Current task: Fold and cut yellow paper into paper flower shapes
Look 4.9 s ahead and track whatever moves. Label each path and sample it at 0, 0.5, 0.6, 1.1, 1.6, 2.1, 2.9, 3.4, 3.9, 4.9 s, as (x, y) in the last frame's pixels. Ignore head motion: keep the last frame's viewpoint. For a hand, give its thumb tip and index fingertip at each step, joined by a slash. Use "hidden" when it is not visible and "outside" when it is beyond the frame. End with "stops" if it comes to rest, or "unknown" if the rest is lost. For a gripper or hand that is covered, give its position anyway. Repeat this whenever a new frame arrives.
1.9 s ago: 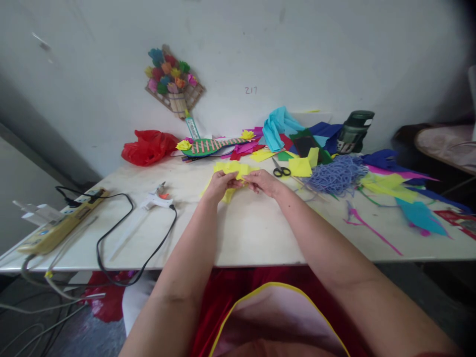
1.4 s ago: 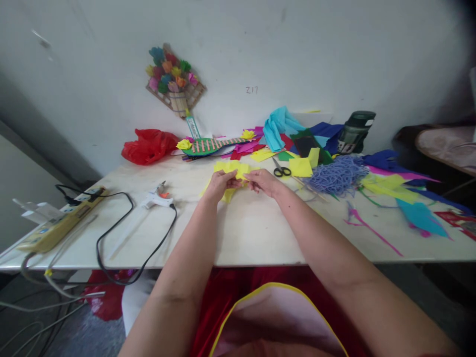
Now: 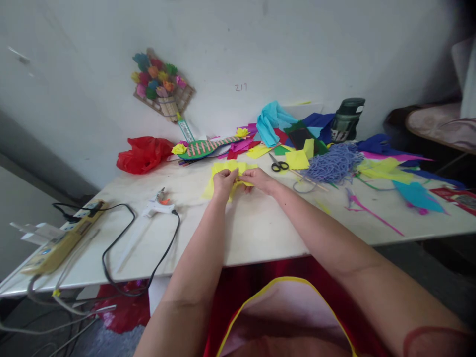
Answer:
small rolled yellow paper piece: (239, 179) (239, 179) (239, 181) (236, 181) (236, 178) (237, 178) (235, 177) (234, 177) (234, 176) (259, 168)
left hand: (238, 169)/(233, 180) (241, 170)/(234, 179) (241, 170)/(233, 180) (236, 168)/(231, 180) (232, 168)/(230, 175) (237, 167)/(229, 177) (234, 167)/(230, 173) (234, 168)/(231, 173) (228, 163)/(231, 171) (235, 183)/(241, 178)
right hand: (237, 178)/(240, 182) (240, 177)/(242, 182) (240, 178)/(243, 183) (236, 177)/(241, 182) (237, 179)/(241, 184) (238, 176)/(243, 182) (235, 179)/(242, 184) (235, 178)/(242, 183) (238, 175)/(240, 180) (259, 166)/(256, 168)

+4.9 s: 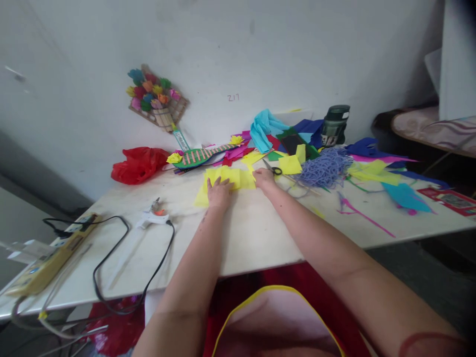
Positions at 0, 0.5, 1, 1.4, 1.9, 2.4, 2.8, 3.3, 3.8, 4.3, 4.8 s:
yellow crepe paper sheet: (231, 178) (231, 177) (230, 177) (230, 177) (231, 176) (223, 173) (237, 176) (239, 176) (242, 180) (243, 175) (242, 188)
left hand: (231, 191)/(236, 185) (220, 187)/(225, 181) (223, 188)/(228, 187) (222, 190)/(226, 188) (224, 192)/(231, 187) (213, 174)/(214, 171) (221, 174)/(217, 169) (227, 177)/(223, 170) (237, 184)/(225, 171) (240, 190)/(237, 189) (230, 178)/(230, 181)

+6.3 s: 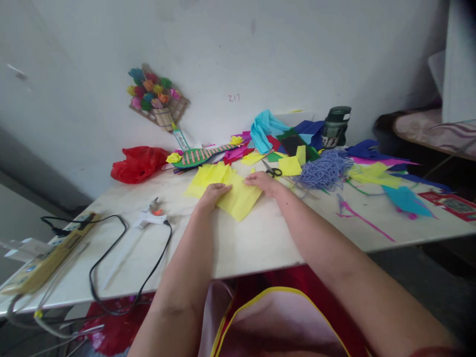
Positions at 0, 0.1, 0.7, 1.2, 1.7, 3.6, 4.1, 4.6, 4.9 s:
yellow crepe paper sheet: (239, 196) (238, 197) (237, 196) (236, 197) (238, 197) (234, 184) (238, 186) stops
left hand: (232, 188)/(229, 192) (232, 189)/(229, 192) (230, 189)/(232, 186) (226, 187)/(230, 185) (231, 188)/(233, 179) (226, 177)/(226, 182) (230, 178)/(231, 181) (228, 182)/(224, 188) (226, 181)/(225, 188)
right hand: (243, 181)/(243, 182) (243, 185)/(243, 183) (245, 185)/(241, 180) (248, 180)/(243, 181) (243, 181)/(241, 179) (245, 167)/(237, 174) (236, 180)/(234, 178) (237, 180)/(238, 175) (238, 180)/(240, 176)

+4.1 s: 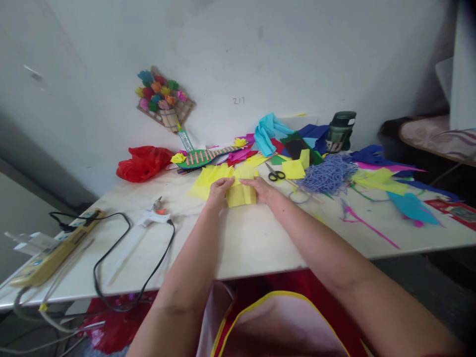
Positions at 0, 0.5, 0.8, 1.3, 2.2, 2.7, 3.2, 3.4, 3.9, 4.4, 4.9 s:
yellow crepe paper sheet: (242, 187) (242, 186) (243, 185) (243, 185) (240, 191) (240, 195) stops
left hand: (234, 179)/(235, 182) (232, 183)/(228, 189) (230, 182)/(229, 189) (231, 187)/(230, 189) (235, 186)/(229, 192) (235, 182)/(230, 188) stops

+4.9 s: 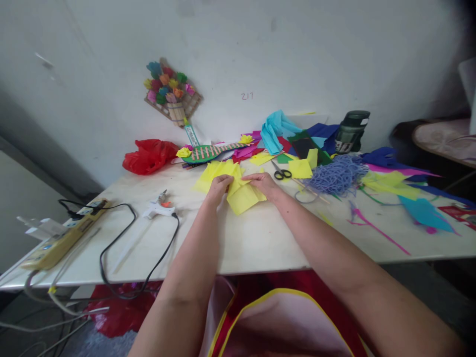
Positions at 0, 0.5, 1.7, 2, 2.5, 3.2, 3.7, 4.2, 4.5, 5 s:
yellow crepe paper sheet: (244, 194) (244, 194) (245, 196) (245, 197) (246, 198) (244, 197) (244, 197) (240, 179) (245, 178) (245, 184)
left hand: (235, 178)/(234, 182) (233, 178)/(232, 182) (239, 179)/(235, 185) (240, 178)/(235, 186) (239, 178)/(237, 183) (238, 179)/(235, 182) (240, 180)/(237, 182) (228, 169)/(226, 174) (233, 172)/(229, 176) (235, 175)/(232, 181)
right hand: (249, 184)/(242, 179) (248, 184)/(241, 179) (247, 180)/(247, 184) (245, 180)/(247, 185) (245, 183)/(246, 186) (246, 180)/(250, 186) (246, 179)/(249, 183) (247, 174)/(245, 180) (247, 178)/(248, 178) (246, 181)/(246, 181)

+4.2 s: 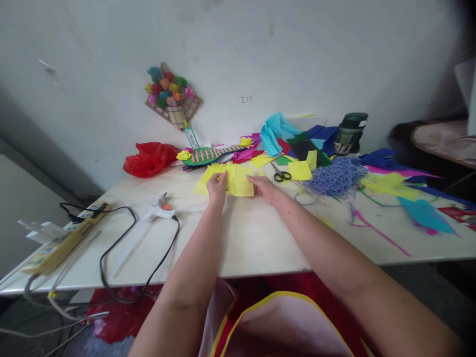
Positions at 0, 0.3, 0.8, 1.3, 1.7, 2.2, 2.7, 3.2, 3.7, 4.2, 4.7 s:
yellow crepe paper sheet: (240, 181) (245, 180) (245, 187) (245, 188) (245, 189) (244, 190) (243, 192) (243, 192) (245, 190) (247, 192) (246, 194)
left hand: (228, 171)/(226, 176) (233, 174)/(229, 178) (235, 177)/(232, 184) (234, 178)/(232, 184) (234, 179)/(232, 184) (233, 178)/(231, 183) (234, 178)/(231, 183) (237, 180)/(230, 186) (239, 179)/(234, 182) (241, 181)/(237, 181) (242, 180)/(239, 182)

